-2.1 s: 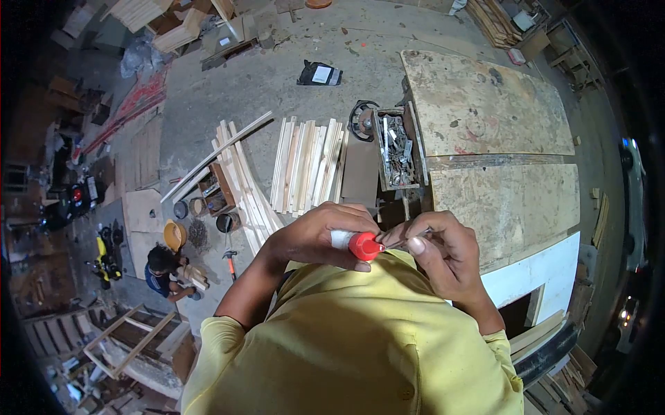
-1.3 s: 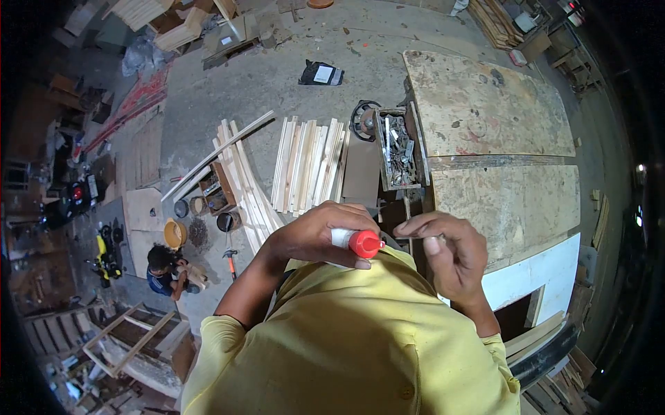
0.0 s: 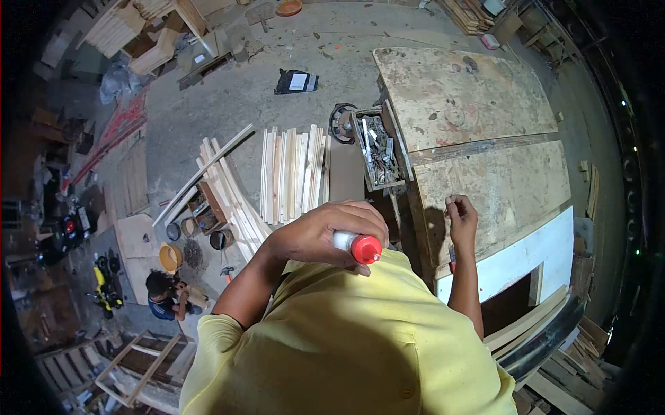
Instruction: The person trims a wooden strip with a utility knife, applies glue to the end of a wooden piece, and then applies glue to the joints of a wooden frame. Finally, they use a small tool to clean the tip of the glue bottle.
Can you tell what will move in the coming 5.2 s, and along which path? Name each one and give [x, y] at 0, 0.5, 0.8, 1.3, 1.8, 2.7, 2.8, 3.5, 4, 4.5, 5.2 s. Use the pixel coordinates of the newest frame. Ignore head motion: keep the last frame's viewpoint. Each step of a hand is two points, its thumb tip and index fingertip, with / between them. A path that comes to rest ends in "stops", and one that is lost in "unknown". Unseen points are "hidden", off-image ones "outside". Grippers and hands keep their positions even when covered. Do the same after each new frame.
white glue bottle with red cap: [356, 240] [361, 233] [362, 232] [364, 232] [327, 223] [295, 222] [295, 222] [302, 222] [280, 230] [283, 225] [284, 225]
thin metal nail: hidden [416, 252] [418, 246] [415, 245] [397, 171] hidden hidden hidden hidden hidden hidden
right hand: [448, 201]/[448, 203] [421, 257]/[429, 246] [424, 253]/[432, 240] [420, 251]/[426, 240] [397, 176]/[398, 172] [375, 162]/[376, 158] [377, 163]/[377, 159] [389, 154]/[388, 153] [375, 129]/[376, 132] [388, 126]/[390, 129] [372, 121]/[374, 125]

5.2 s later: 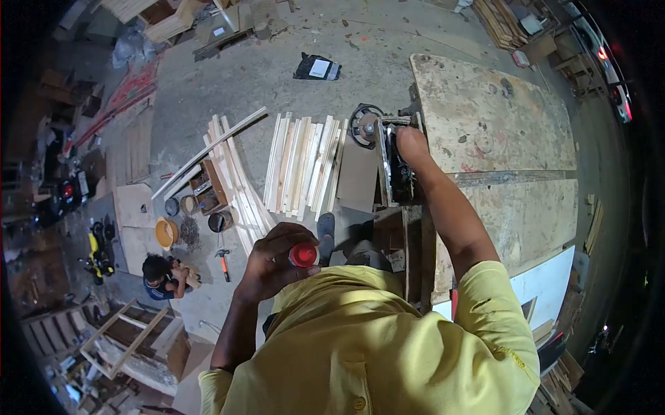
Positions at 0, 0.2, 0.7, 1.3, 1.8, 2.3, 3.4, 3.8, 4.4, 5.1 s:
white glue bottle with red cap: [298, 255] [285, 258] [304, 259] [346, 284] [355, 291] [356, 292] [363, 316] [361, 313] [356, 318] [348, 322]
small metal screw: hidden hidden [380, 158] [392, 298] [400, 302] [401, 297] [413, 319] [419, 314] [398, 325] [397, 325]
left hand: [318, 273]/[314, 245] [306, 276]/[300, 246] [324, 279]/[323, 249] [364, 316]/[375, 276] [374, 321]/[380, 282] [375, 321]/[380, 283] [380, 329]/[378, 311] [372, 327]/[366, 308] [370, 331]/[365, 313] [366, 335]/[366, 307]
right hand: [399, 133]/[400, 137] [396, 131]/[398, 136] [386, 157]/[381, 151] [410, 307]/[409, 297] [418, 308]/[416, 297] [408, 299]/[412, 291] [424, 310]/[421, 314] [428, 308]/[429, 308] [403, 330]/[405, 320] [400, 330]/[401, 320]

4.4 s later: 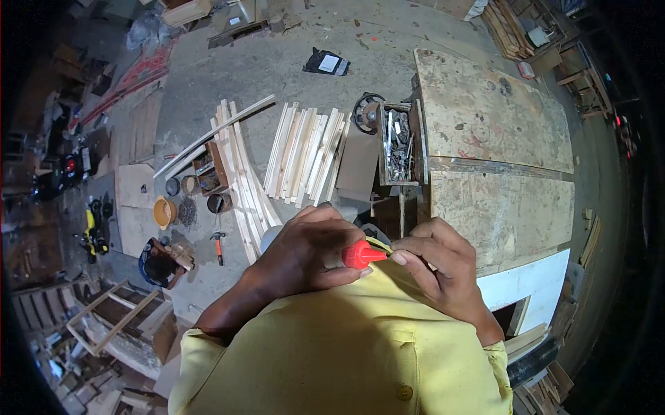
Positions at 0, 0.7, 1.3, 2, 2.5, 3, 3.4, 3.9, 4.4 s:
small metal screw: [392, 255] [391, 259] [401, 261] [395, 266] [405, 264] [403, 263] [396, 269] [394, 265] [392, 257]
left hand: [363, 270]/[359, 249] [359, 276]/[360, 244] [358, 277]/[360, 244] [356, 281]/[362, 250] [357, 282]/[364, 248] [352, 279]/[357, 251] [354, 276]/[372, 241] [357, 275]/[374, 239] [359, 270]/[373, 235]
right hand: [397, 260]/[399, 250] [394, 264]/[395, 255] [399, 266]/[403, 254] [397, 267]/[401, 268] [415, 262]/[416, 264] [409, 267]/[410, 260] [404, 277]/[406, 262] [405, 273]/[406, 258] [407, 266]/[404, 251]

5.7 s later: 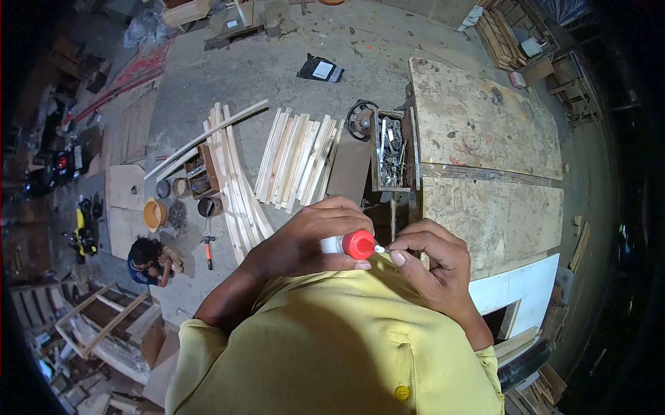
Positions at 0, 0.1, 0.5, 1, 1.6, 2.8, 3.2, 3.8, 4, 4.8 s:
white glue bottle with red cap: [344, 245] [344, 245] [347, 242] [344, 240] [343, 239] [341, 237] [340, 232] [287, 227] [281, 226] [266, 217]
small metal screw: [384, 250] [386, 249] [389, 245] [388, 242] [381, 243] [386, 242] [397, 222] [420, 105] hidden hidden
left hand: [362, 269]/[372, 236] [362, 269]/[372, 236] [365, 265]/[373, 234] [363, 263]/[372, 233] [362, 263]/[371, 232] [361, 261]/[369, 230] [360, 256]/[367, 226] [309, 245]/[306, 216] [300, 241]/[295, 213] [285, 227]/[281, 201]
right hand: [394, 256]/[394, 247] [396, 254]/[396, 248] [399, 252]/[399, 243] [397, 250]/[400, 240] [390, 249]/[396, 239] [396, 252]/[401, 242] [404, 233]/[407, 224] [420, 106]/[421, 103] [409, 101]/[409, 99] [421, 103]/[420, 104]

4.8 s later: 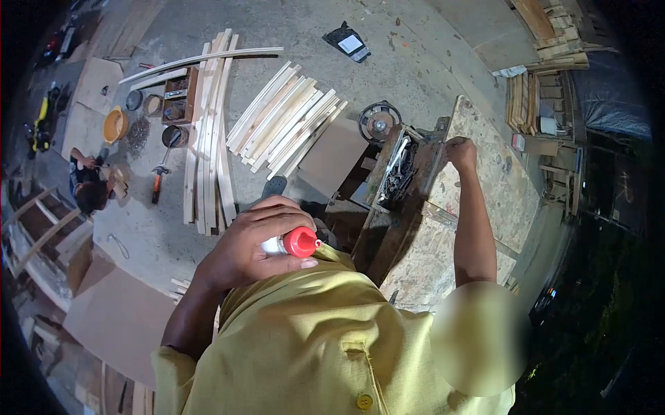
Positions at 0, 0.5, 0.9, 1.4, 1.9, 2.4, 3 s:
white glue bottle with red cap: [287, 244] [305, 246] [345, 258] [366, 270] [616, 245] [524, 287] [493, 333]
left hand: [311, 267]/[312, 230] [327, 271]/[334, 236] [352, 298]/[375, 266] [371, 306]/[405, 279] [401, 186]/[408, 159] [349, 155]/[354, 160] [377, 180]/[375, 186]
right hand: [450, 145]/[448, 145] [420, 168]/[426, 164] [343, 260]/[355, 205] [349, 263]/[366, 217] [579, 268]/[595, 245] [516, 318]/[532, 297] [487, 352]/[503, 340]

